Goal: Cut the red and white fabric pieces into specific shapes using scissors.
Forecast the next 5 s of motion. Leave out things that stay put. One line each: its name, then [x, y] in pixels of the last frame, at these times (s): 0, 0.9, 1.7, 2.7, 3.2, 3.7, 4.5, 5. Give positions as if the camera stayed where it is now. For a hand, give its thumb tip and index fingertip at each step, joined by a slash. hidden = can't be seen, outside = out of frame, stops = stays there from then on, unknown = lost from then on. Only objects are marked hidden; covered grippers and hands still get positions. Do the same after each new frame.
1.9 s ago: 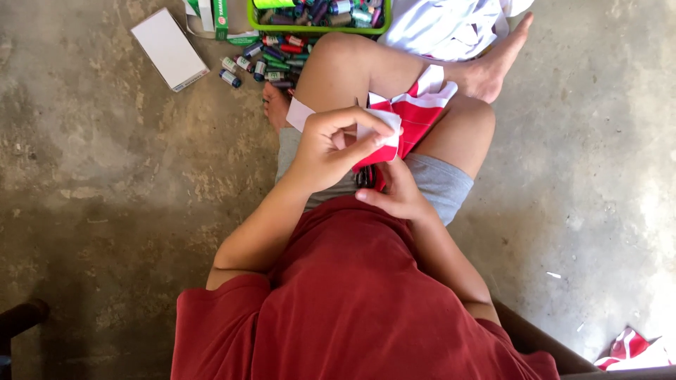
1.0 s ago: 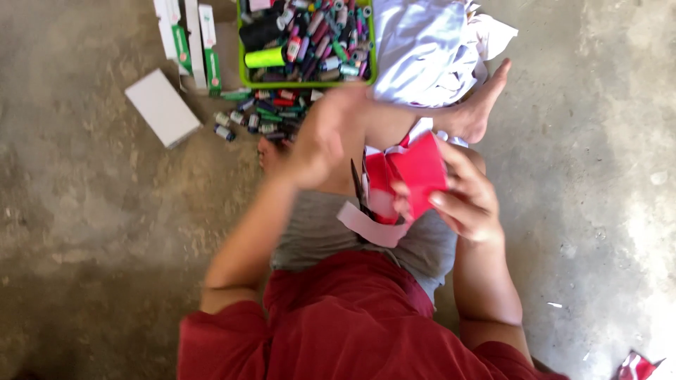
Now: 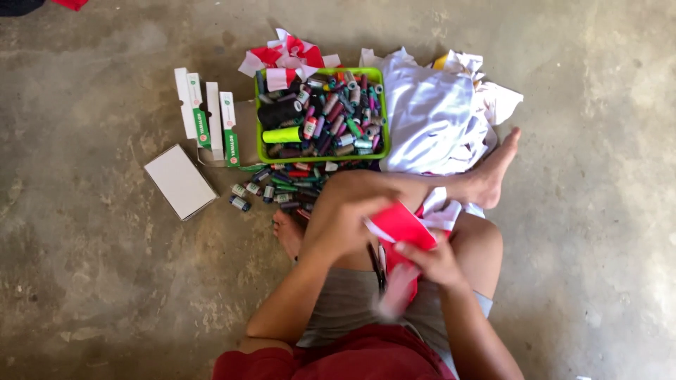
black scissors: [377, 268] [377, 268] [377, 268] [415, 248] [485, 251] outside [576, 191] [520, 152]
large red striped fabric with white border: [407, 253] [407, 253] [407, 253] [446, 235] [466, 277] [533, 333] [388, 265] [348, 270]
narrow red and white fabric strip: [401, 230] outside hidden hidden hidden hidden hidden hidden
left hand: [396, 215]/[398, 206] [321, 160]/[322, 167] [323, 160]/[321, 165] [422, 230]/[413, 224] [440, 301]/[445, 287] [396, 308]/[395, 296] [249, 191]/[238, 216] outside/[407, 377]
right hand: [394, 242]/[399, 236] [296, 2]/outside [381, 190]/[379, 186] [431, 268]/[425, 264] [509, 266]/[501, 255] outside [584, 220]/[595, 221] [525, 160]/[523, 161]

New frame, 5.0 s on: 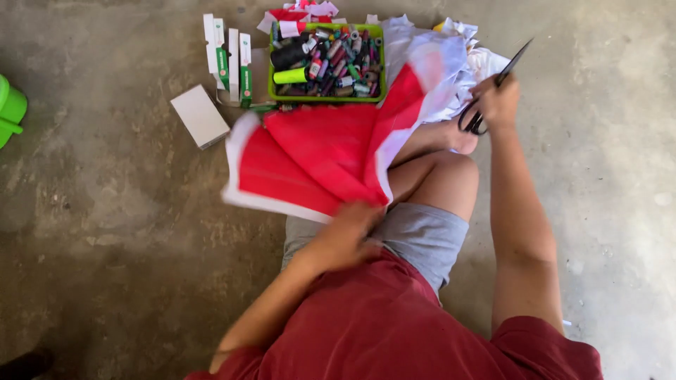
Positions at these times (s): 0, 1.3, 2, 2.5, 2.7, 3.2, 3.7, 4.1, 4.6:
black scissors: [494, 87] [388, 197] [382, 239] [495, 224] [465, 195] [531, 61] [399, 196] [379, 209] [517, 255]
large red striped fabric with white border: [327, 153] [358, 179] [358, 186] [388, 222] [388, 211] [374, 62] [337, 152] [338, 155] [386, 226]
left hand: [362, 246]/[370, 229] [317, 196]/[312, 194] [331, 221]/[325, 232] [324, 229]/[331, 239] [348, 207]/[345, 213] [272, 82]/[277, 58] [316, 207]/[320, 216] [326, 213]/[319, 217] [285, 297]/[298, 294]
right hand: [491, 76]/[489, 79] [375, 195]/[376, 182] [360, 223]/[362, 207] [469, 224]/[464, 217] [457, 187]/[450, 190] [553, 11]/[529, 43] [376, 188]/[387, 178] [368, 211]/[374, 215] [445, 253]/[440, 201]

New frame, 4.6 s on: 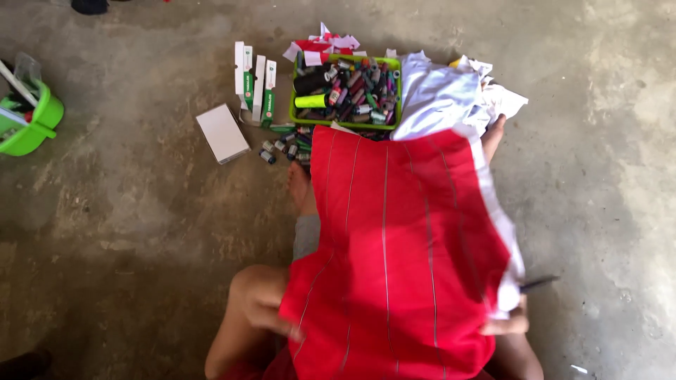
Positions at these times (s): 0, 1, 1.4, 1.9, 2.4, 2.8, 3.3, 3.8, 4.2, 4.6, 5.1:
black scissors: [531, 286] [508, 126] [433, 188] [472, 166] [389, 215] [374, 218] [361, 219] [362, 223] [384, 227] [384, 229] [407, 219]
large red striped fabric with white border: [399, 248] [369, 113] [352, 146] [372, 148] [357, 143] [358, 140] [353, 140] [357, 138] [354, 136] [356, 142] [350, 140]
left hand: [297, 311]/[310, 309] [289, 147]/[292, 139] [345, 233]/[348, 229] [359, 224]/[363, 219] [363, 229]/[367, 231] [362, 230]/[367, 239] [354, 223]/[351, 242] [347, 220]/[350, 237] [321, 200]/[320, 192] [340, 212]/[343, 223] [329, 210]/[341, 199]
right hand: [457, 279]/[453, 227] [465, 129]/[470, 109] [414, 181]/[419, 181] [449, 159]/[457, 147] [387, 229]/[390, 204] [369, 221]/[368, 207] [357, 250]/[359, 226] [359, 256]/[361, 223] [374, 260]/[365, 240] [380, 236]/[364, 240] [381, 225]/[392, 223]

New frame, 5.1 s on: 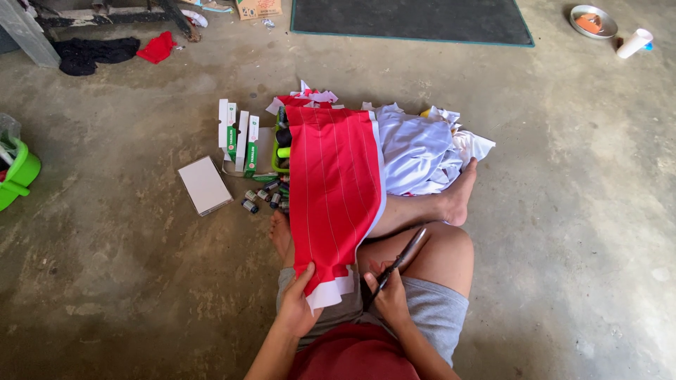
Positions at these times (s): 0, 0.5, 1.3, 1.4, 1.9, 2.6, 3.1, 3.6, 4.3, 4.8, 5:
black scissors: [393, 267] [381, 262] [421, 205] [441, 164] [439, 223] [362, 259] [328, 264] [320, 261] [338, 298] [378, 264] [384, 256]
large red striped fabric with white border: [333, 193] [334, 198] [340, 185] [342, 156] [355, 184] [344, 193] [343, 187] [341, 184] [338, 189] stops
left hand: [313, 264]/[325, 251] [316, 269]/[313, 287] [315, 209]/[305, 210] [300, 150]/[294, 158] [331, 254]/[334, 254] [332, 272]/[330, 253] [338, 269]/[334, 268] [327, 265]/[326, 260] [315, 253]/[319, 263] [321, 262]/[312, 236] [297, 256]/[297, 234]
right hand: [367, 275]/[378, 271] [363, 271]/[369, 272] [431, 213]/[455, 195] [437, 167]/[456, 163] [435, 224]/[438, 229] [361, 289]/[355, 267] [344, 289]/[342, 278] [344, 279]/[335, 287] [345, 344]/[327, 315] [370, 287]/[365, 272] [365, 268]/[374, 259]

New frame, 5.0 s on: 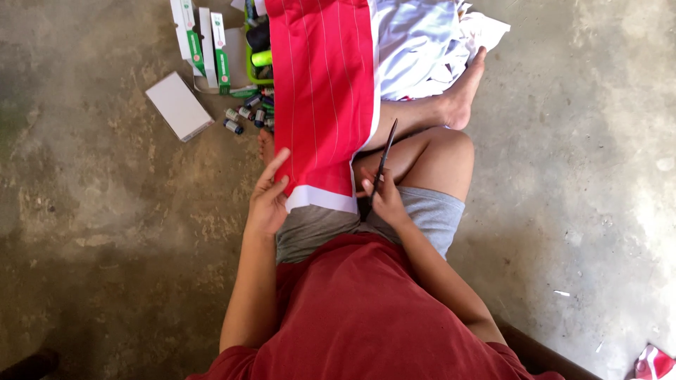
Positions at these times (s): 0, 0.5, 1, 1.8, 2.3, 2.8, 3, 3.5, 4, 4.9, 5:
black scissors: [380, 169] [366, 178] [460, 74] [422, 174] [370, 193] [368, 209] [370, 209] [370, 208] [368, 206] [370, 212] [370, 212]
large red striped fabric with white border: [324, 103] [325, 106] [315, 75] [346, 95] [341, 96] [337, 81] [333, 80] [332, 88] [331, 95] [334, 102] [333, 103]
left hand: [286, 177]/[283, 153] [286, 191]/[288, 191] [287, 133]/[299, 114] [345, 177]/[348, 150] [326, 175]/[333, 148] [341, 143]/[337, 109] [352, 150]/[346, 107] [350, 147]/[349, 108] [352, 162]/[353, 116] [365, 179]/[360, 127] [365, 179]/[360, 126]
right hand: [360, 183]/[369, 174] [354, 196]/[360, 182] [442, 107]/[467, 78] [419, 183]/[399, 174] [392, 223]/[360, 194] [389, 247]/[362, 216] [390, 251]/[361, 215] [386, 253]/[360, 215] [380, 254]/[359, 212] [373, 260]/[359, 212] [373, 260]/[360, 212]

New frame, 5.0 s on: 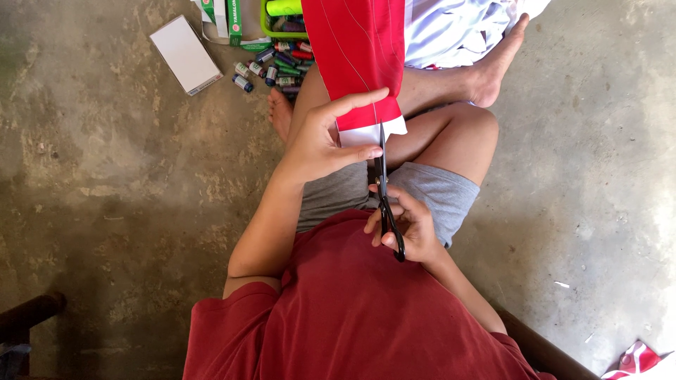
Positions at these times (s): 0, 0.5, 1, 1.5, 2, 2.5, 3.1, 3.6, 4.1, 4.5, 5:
large red striped fabric with white border: [357, 63] [357, 65] [353, 67] [351, 67] [350, 68] [351, 73] [351, 77] [354, 82] stops
left hand: [384, 154]/[385, 94] [379, 150]/[383, 89] [378, 151]/[380, 89] [374, 148]/[377, 88] [370, 132]/[375, 91] [371, 148]/[379, 90] [366, 152]/[383, 95] [369, 158]/[387, 98] [369, 160]/[387, 98] [368, 166]/[387, 101] [369, 154]/[382, 94]
right hand: [382, 241]/[372, 188] [374, 239]/[371, 189] [368, 235]/[370, 188] [378, 239]/[373, 192] [379, 240]/[372, 194] [379, 241]/[370, 194] [377, 236]/[370, 191] [380, 239]/[374, 190] [374, 234]/[373, 190] stops

